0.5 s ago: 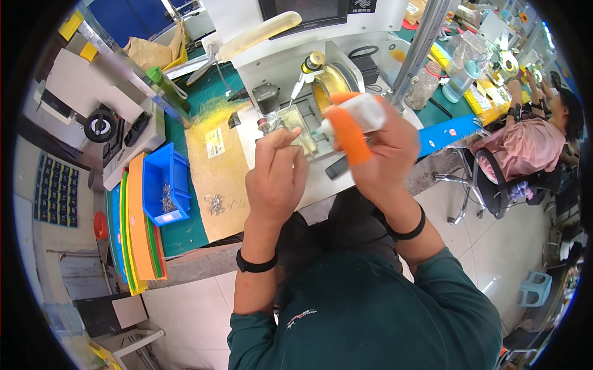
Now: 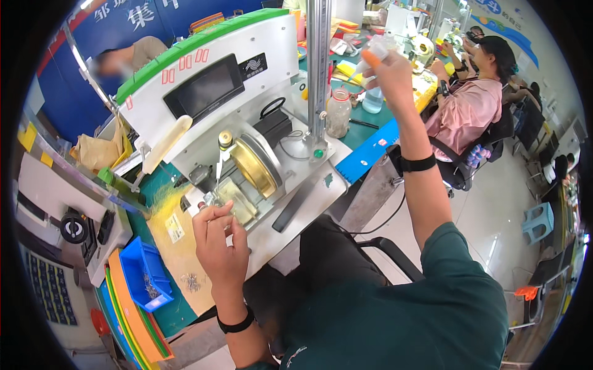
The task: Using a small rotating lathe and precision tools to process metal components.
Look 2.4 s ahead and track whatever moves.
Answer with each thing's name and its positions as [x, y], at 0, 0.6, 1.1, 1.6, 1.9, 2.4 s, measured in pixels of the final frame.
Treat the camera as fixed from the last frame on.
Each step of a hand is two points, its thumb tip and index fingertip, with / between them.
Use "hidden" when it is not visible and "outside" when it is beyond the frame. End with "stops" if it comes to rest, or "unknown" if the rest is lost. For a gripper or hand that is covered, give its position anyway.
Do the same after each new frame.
small white plastic bottle: [372, 55] [340, 85] stops
dark gray sharpening stick: [296, 203] [296, 203] [301, 218] [358, 137] [348, 128] [252, 162]
right hand: [364, 53]/[366, 55] [338, 88]/[351, 80] [309, 229]/[302, 215] [354, 146]/[361, 135] [332, 148]/[330, 117] [238, 192]/[243, 167]

